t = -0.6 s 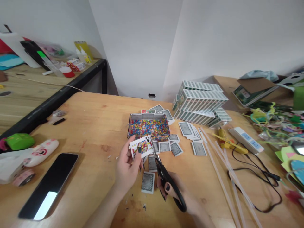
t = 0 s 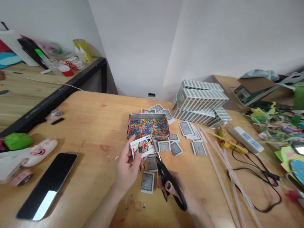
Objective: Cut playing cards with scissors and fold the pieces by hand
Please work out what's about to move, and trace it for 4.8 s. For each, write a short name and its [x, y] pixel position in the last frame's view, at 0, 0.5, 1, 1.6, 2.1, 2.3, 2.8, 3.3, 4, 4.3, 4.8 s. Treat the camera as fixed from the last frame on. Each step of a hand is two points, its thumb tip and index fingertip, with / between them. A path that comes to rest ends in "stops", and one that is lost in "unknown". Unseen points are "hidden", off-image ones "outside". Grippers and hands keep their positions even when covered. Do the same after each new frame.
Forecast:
right hand: [166, 184]/[159, 187] [169, 185]/[163, 188] [165, 187]/[160, 189] [167, 183]/[162, 189] [167, 186]/[163, 192] [167, 185]/[164, 191] [167, 183]/[164, 190] stops

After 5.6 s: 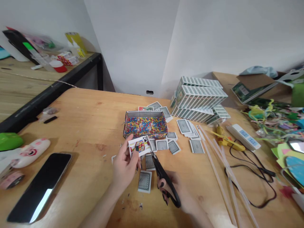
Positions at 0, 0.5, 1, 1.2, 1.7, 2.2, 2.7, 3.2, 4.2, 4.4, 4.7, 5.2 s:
black-handled scissors: [160, 170] [160, 170] [160, 170] [158, 171] [157, 173] [157, 172] [156, 172] [156, 172] [155, 173] [155, 173] [162, 167] [166, 163]
jack face card: [140, 147] [140, 147] [140, 147] [137, 148] [137, 151] [137, 151] [137, 151] [136, 151] [137, 151] [137, 150] [135, 151] [136, 153]
left hand: [137, 150]/[131, 136] [137, 149]/[131, 136] [137, 150]/[132, 136] [137, 150]/[134, 140] [138, 151]/[135, 144] [138, 150]/[135, 145] [138, 150]/[135, 144] [139, 150]/[135, 145] [138, 150]/[135, 144] [137, 150]/[135, 144] [135, 151]/[134, 143] [141, 154]/[144, 147]
right hand: [159, 179]/[159, 187] [158, 178]/[160, 188] [158, 178]/[160, 187] [155, 181]/[158, 189] [158, 184]/[157, 192] [157, 183]/[157, 189] [155, 182]/[155, 189] [153, 181]/[154, 189] [151, 181]/[152, 189] [149, 181]/[152, 189] [162, 174]/[160, 186] [168, 170]/[163, 181]

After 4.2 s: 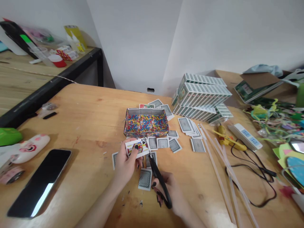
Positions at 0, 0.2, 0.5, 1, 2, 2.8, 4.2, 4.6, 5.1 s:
black-handled scissors: [156, 172] [156, 172] [164, 165] [169, 162] [185, 148] stops
thin strip of playing card: hidden hidden hidden hidden hidden hidden [142, 146] [150, 145] [149, 148]
left hand: [138, 147]/[136, 141] [138, 148]/[136, 141] [136, 148]/[135, 141] [141, 152]/[145, 145] [145, 146]/[145, 146] [140, 147]/[142, 147] [140, 151]/[140, 143] [145, 145]/[145, 149] [144, 146]/[147, 152]
right hand: [152, 179]/[153, 187] [150, 179]/[153, 187] [163, 172]/[161, 184] [170, 169]/[164, 179] [182, 154]/[183, 158] [182, 154]/[184, 149] [149, 141]/[148, 146] [155, 144]/[152, 150] [157, 147]/[155, 152]

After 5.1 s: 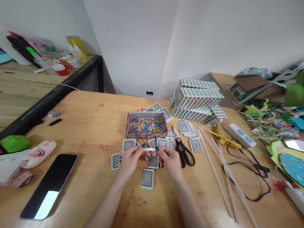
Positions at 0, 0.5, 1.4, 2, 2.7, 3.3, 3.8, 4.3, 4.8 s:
thin strip of playing card: [150, 149] [151, 151] [162, 146] [159, 155] [155, 158] [156, 154] [155, 153] stops
face-down playing card: [153, 161] [153, 161] [154, 160] [147, 158] [146, 158] [153, 163] stops
left hand: [146, 147]/[149, 153] [148, 150]/[148, 155] [151, 161]/[152, 153] [146, 152]/[149, 147] [146, 151]/[149, 147] [150, 156]/[155, 152] [152, 157]/[154, 149] [150, 155]/[149, 145] [153, 159]/[153, 146]
right hand: [158, 148]/[156, 152] [156, 151]/[154, 154] [168, 147]/[168, 148] [164, 151]/[165, 152] [160, 154]/[161, 155] [160, 151]/[162, 155] [160, 150]/[163, 155] [158, 151]/[159, 147] [160, 155]/[160, 153]

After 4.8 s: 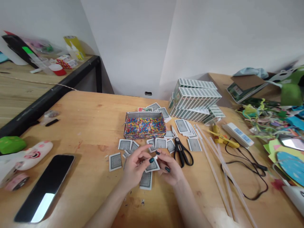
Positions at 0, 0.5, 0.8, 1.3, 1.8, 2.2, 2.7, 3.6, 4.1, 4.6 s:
jack face card: [132, 164] [132, 164] [132, 164] [132, 164] [132, 164] [132, 164] [132, 164] [148, 157] [150, 154] [150, 150]
thin strip of playing card: [154, 151] [154, 151] [158, 153] [153, 152] [152, 152] [135, 140] [108, 144] [108, 144] [108, 145] hidden
left hand: [151, 159]/[151, 146] [152, 159]/[152, 149] [150, 157]/[152, 151] [149, 156]/[152, 150] [148, 156]/[152, 153] [127, 147]/[131, 142] [125, 149]/[121, 155] [141, 152]/[139, 158] [112, 143]/[110, 142] unknown
right hand: [159, 155]/[158, 153] [158, 154]/[158, 152] [165, 150]/[165, 148] [160, 150]/[161, 148] [156, 155]/[153, 153] [160, 151]/[159, 149] [162, 149]/[160, 150] [156, 153]/[155, 156] [158, 151]/[157, 156] [158, 150]/[157, 152]

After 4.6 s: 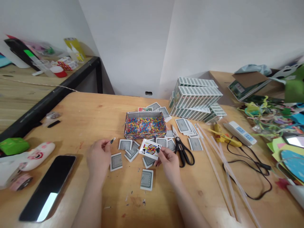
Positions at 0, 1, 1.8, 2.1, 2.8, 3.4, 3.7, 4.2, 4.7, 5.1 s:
jack face card: [150, 149] [147, 128] [145, 125] stops
six of spades card: hidden hidden hidden hidden [192, 130] [153, 149] [147, 150] [151, 152] [148, 154] [145, 149]
right hand: [158, 150]/[157, 152] [169, 144]/[166, 146] [179, 128]/[186, 123] [182, 128]/[187, 124] [191, 126]/[194, 122] [160, 150]/[154, 148] [152, 154]/[150, 155] [155, 155]/[155, 159] [151, 159]/[149, 160] [155, 157]/[155, 151]

